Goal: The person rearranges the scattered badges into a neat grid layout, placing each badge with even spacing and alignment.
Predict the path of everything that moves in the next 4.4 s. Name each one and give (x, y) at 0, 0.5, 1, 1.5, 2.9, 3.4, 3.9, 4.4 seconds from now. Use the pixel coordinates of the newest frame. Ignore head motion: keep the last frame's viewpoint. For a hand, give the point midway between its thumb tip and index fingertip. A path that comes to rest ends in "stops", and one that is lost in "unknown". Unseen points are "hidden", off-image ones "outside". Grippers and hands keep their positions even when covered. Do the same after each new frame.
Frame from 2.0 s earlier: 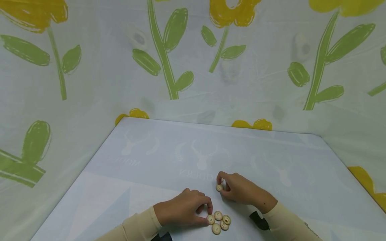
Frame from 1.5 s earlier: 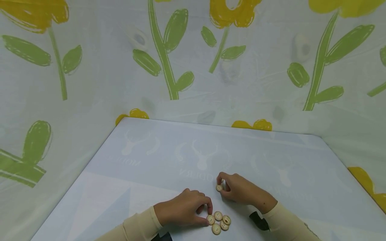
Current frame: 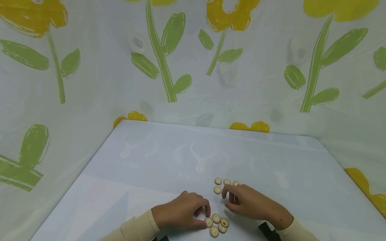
round cream badge with dark spot: (224, 222) (224, 222) (224, 222) (224, 221) (224, 221) (224, 215) (225, 202) (228, 194)
right hand: (222, 204) (224, 216) (224, 222) (223, 223) (223, 225) (223, 217) (223, 205) (226, 196)

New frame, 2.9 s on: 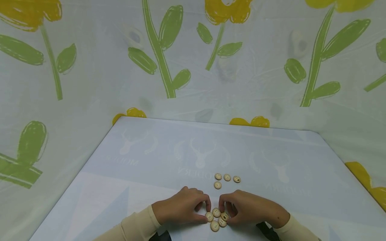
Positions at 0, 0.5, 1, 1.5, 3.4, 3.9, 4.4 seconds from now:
round cream badge with dark spot: (224, 216) (224, 210) (225, 198) (228, 190) (227, 187) stops
right hand: (223, 220) (223, 213) (223, 200) (226, 192) (226, 189) stops

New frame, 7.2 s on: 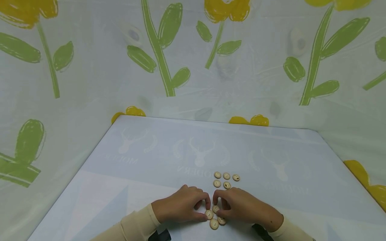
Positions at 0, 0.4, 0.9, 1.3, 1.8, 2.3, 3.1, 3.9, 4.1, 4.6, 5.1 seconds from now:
round cream badge: (216, 210) (216, 209) (217, 208) (220, 204) (224, 197) (230, 192) (235, 187) stops
right hand: (213, 212) (214, 212) (215, 210) (218, 205) (223, 200) (228, 194) (233, 190) stops

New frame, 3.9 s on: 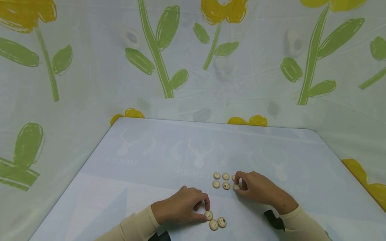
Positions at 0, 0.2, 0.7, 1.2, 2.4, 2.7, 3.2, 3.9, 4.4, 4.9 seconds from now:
right hand: (234, 189) (235, 189) (235, 189) (235, 189) (234, 189) (234, 189) (231, 193) (224, 209) (222, 219) (220, 223)

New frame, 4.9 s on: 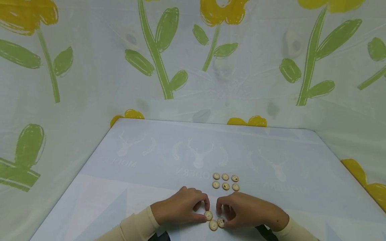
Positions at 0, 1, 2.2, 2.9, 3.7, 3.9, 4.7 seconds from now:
round cream badge with dark markings: (221, 223) (221, 223) (222, 222) (236, 199) (238, 196) stops
right hand: (220, 223) (220, 224) (221, 224) (234, 203) (237, 198) stops

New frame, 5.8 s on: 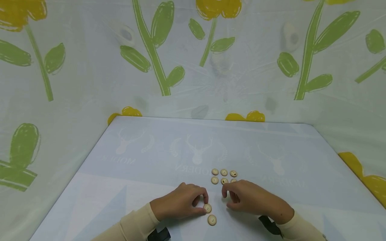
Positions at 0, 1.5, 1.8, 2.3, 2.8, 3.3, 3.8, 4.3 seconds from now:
round cream badge: (212, 220) (213, 220) (213, 221) (216, 221) (218, 221) (219, 221) (219, 218) (220, 212)
right hand: (224, 205) (212, 225) (211, 225) (213, 224) (215, 223) (216, 224) (216, 221) (218, 216)

